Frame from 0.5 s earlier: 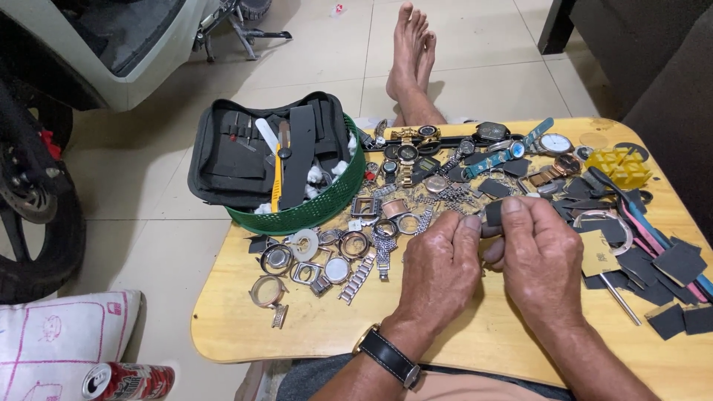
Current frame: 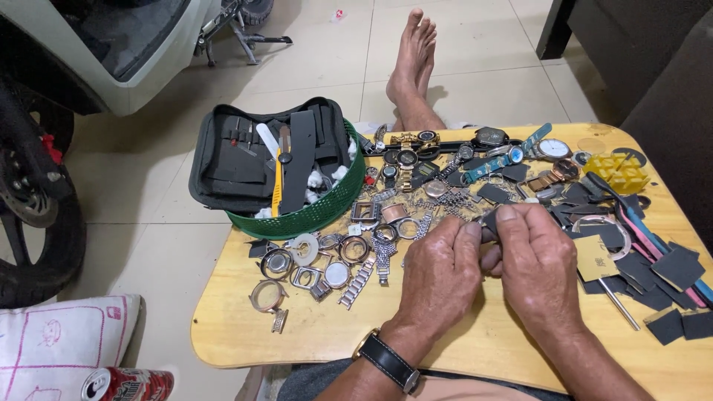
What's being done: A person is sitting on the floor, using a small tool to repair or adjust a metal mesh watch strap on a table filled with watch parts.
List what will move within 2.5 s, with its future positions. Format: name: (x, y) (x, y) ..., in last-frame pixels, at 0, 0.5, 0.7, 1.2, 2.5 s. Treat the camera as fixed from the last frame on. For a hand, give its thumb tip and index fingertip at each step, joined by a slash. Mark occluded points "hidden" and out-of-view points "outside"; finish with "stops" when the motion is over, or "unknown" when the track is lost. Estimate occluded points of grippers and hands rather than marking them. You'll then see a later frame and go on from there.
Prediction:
small black sandpaper piece: (490, 221) (506, 226) (492, 229) stops
right hand: (505, 214)/(491, 224) (514, 220)/(507, 199) (503, 227)/(496, 207) (497, 223)/(487, 212) (496, 215)/(486, 203)

